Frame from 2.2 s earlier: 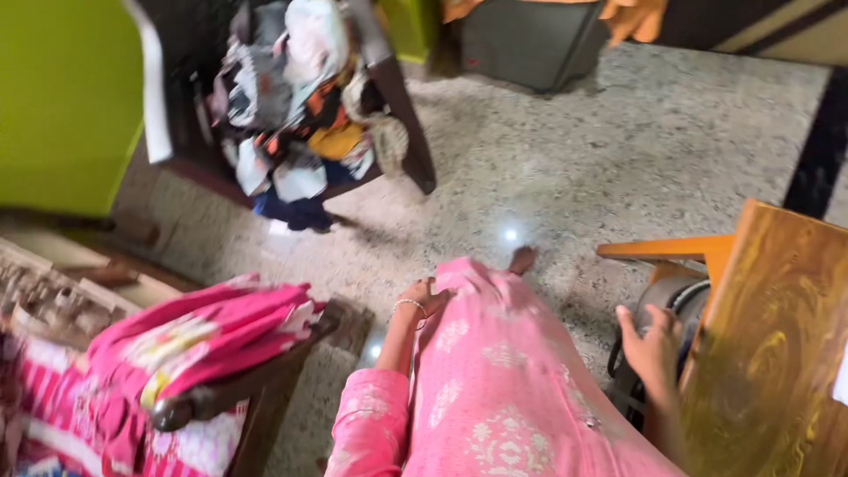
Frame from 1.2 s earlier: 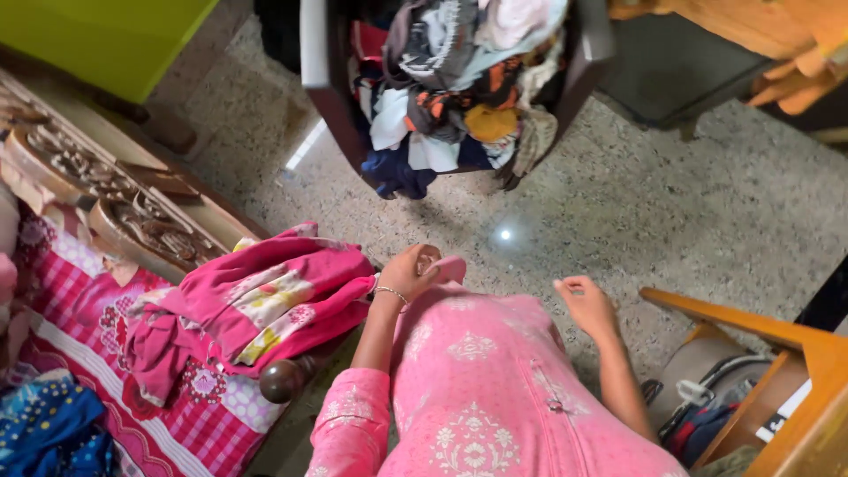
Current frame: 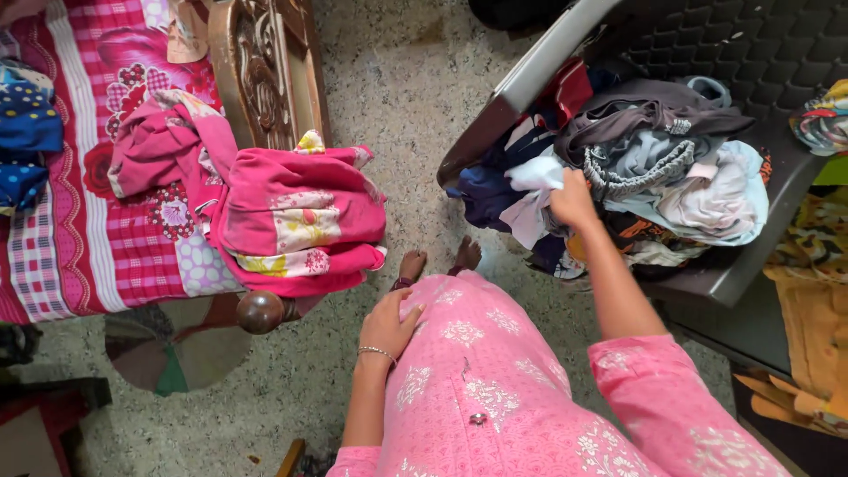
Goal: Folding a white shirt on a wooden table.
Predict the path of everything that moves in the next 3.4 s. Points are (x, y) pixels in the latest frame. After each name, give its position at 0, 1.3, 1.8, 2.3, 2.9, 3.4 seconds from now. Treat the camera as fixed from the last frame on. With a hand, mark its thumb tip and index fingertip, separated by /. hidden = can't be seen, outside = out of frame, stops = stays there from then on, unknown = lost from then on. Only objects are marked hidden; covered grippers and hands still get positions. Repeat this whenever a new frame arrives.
pale bluish-white collared shirt: (541, 180) hidden hidden (843, 401) outside outside
left hand: (421, 308)/(408, 293) (424, 421)/(416, 364) (548, 389)/(556, 331) (785, 322)/(781, 293) (829, 244)/outside outside

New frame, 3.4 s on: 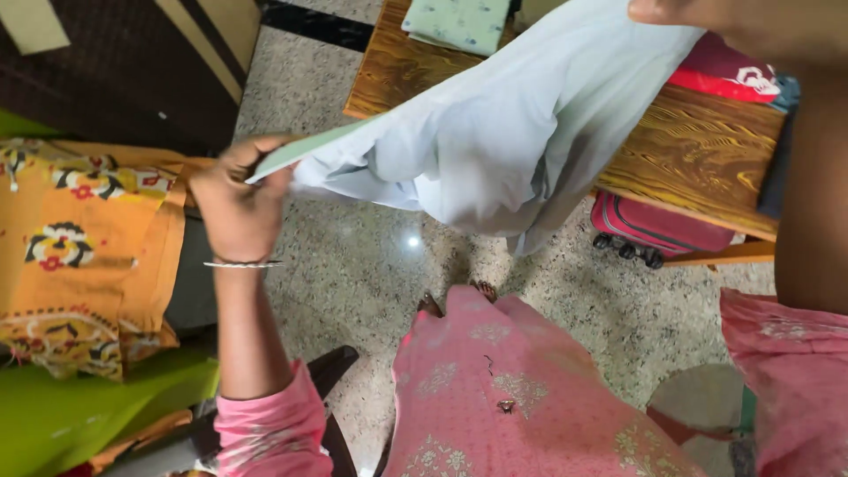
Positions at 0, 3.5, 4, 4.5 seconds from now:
pale bluish-white collared shirt: (497, 139) (548, 341) (545, 336) (525, 333)
right hand: (637, 14)/(635, 28) (648, 466)/(643, 453) (648, 464)/(644, 452) (636, 441)/(632, 432)

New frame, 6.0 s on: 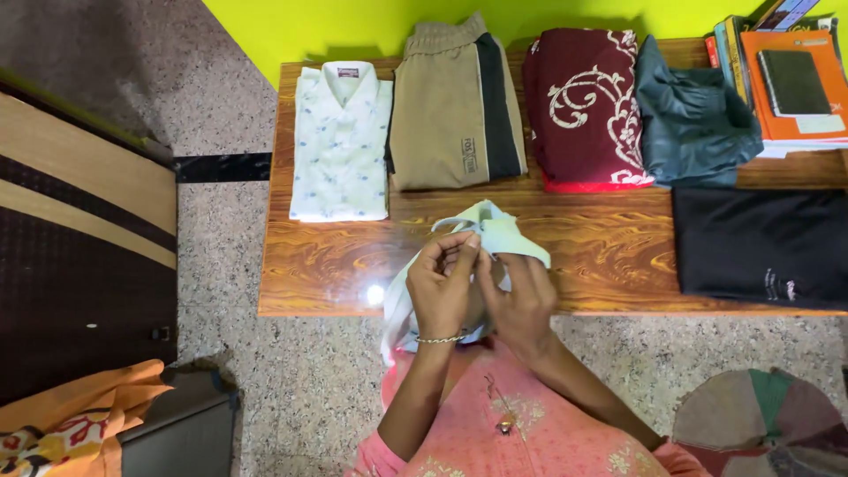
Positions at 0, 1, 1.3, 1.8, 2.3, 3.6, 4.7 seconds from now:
pale bluish-white collared shirt: (477, 272) (459, 233) (458, 235) (465, 244) (466, 247) (454, 248) (450, 250)
left hand: (472, 242)/(471, 237) (453, 210)/(456, 204) (453, 212)/(455, 206) (467, 222)/(462, 216) (467, 224)/(459, 221) (439, 221)/(440, 213) (440, 237)/(447, 240)
right hand: (486, 256)/(498, 245) (470, 212)/(474, 206) (472, 222)/(466, 217) (471, 225)/(474, 217) (466, 224)/(483, 213) (453, 228)/(457, 223) (454, 235)/(455, 226)

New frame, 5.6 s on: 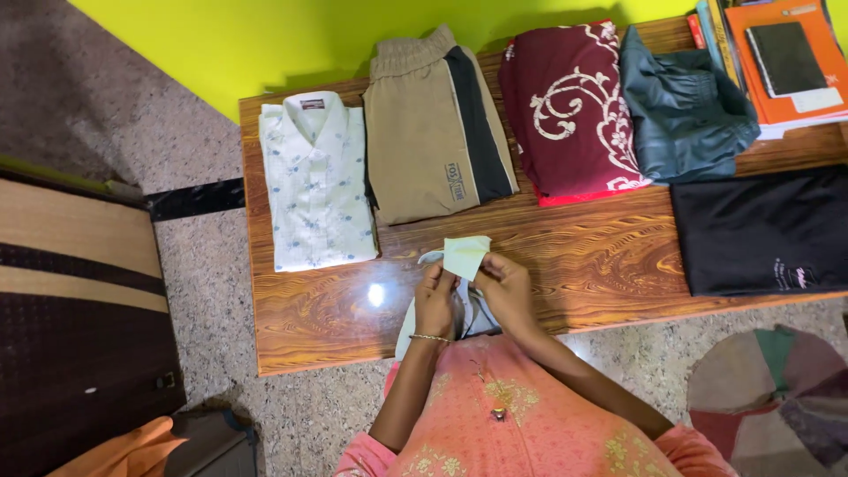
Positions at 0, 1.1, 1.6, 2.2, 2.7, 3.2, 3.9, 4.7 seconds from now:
pale bluish-white collared shirt: (462, 289) (466, 284) (464, 280) (464, 277) (460, 278) (463, 288) (450, 252) (429, 276)
left hand: (452, 268)/(461, 260) (447, 251)/(450, 251) (458, 274)/(451, 271) (467, 275)/(462, 272) (450, 277)/(444, 273) (439, 311)/(439, 304) (361, 251)/(363, 240) (451, 306)/(451, 300)
right hand: (469, 269)/(464, 259) (465, 268)/(464, 251) (473, 266)/(480, 258) (476, 270)/(482, 265) (466, 282)/(471, 276) (483, 278)/(482, 271) (504, 166)/(509, 144) (474, 266)/(470, 270)

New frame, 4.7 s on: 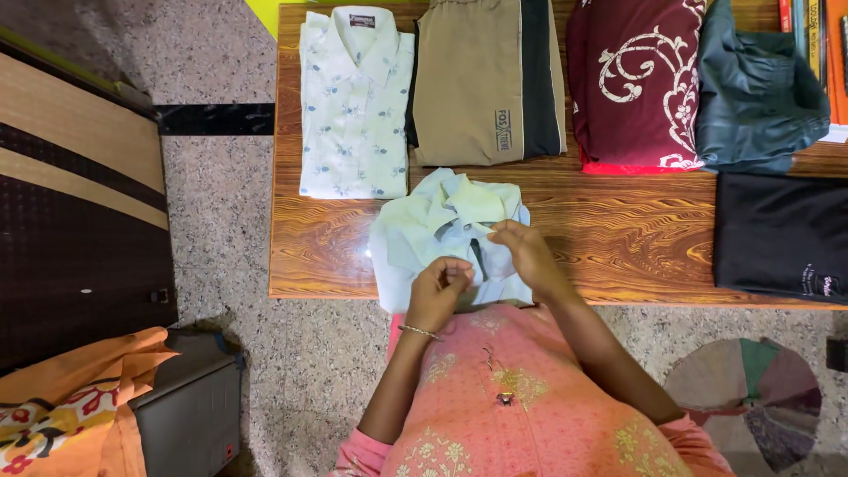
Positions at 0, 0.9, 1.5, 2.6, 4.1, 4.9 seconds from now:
left hand: (465, 273)/(465, 267) (459, 267)/(460, 260) (463, 264)/(465, 256) (458, 263)/(465, 261) (454, 234)/(452, 231) (478, 249)/(472, 229)
right hand: (496, 235)/(491, 240) (473, 268)/(477, 256) (483, 265)/(477, 261) (473, 268)/(475, 259) (491, 264)/(494, 260) (502, 268)/(506, 260)

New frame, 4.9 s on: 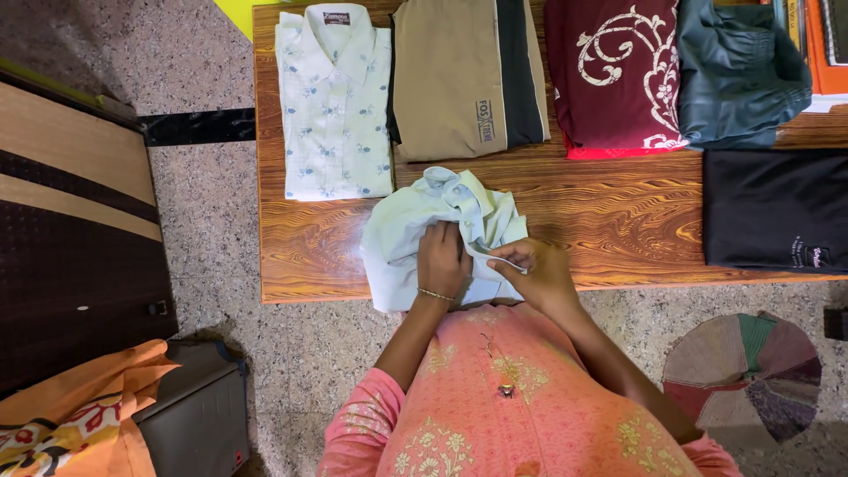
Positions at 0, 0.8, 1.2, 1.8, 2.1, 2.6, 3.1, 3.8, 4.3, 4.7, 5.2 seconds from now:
left hand: (467, 245)/(461, 226) (454, 263)/(444, 264) (447, 269)/(445, 267) (460, 267)/(458, 265) (464, 266)/(461, 264) (462, 261)/(459, 260) (470, 259)/(468, 261) (466, 261)/(463, 266) (463, 259)/(462, 265) (464, 259)/(460, 265) (456, 248)/(450, 254)
right hand: (493, 263)/(496, 254) (463, 259)/(468, 255) (464, 275)/(465, 265) (472, 265)/(477, 258) (475, 267)/(479, 259) (483, 261)/(473, 255) (479, 263)/(481, 258) (472, 273)/(474, 251) (471, 276)/(472, 250) (475, 273)/(476, 253) (471, 271)/(475, 261)

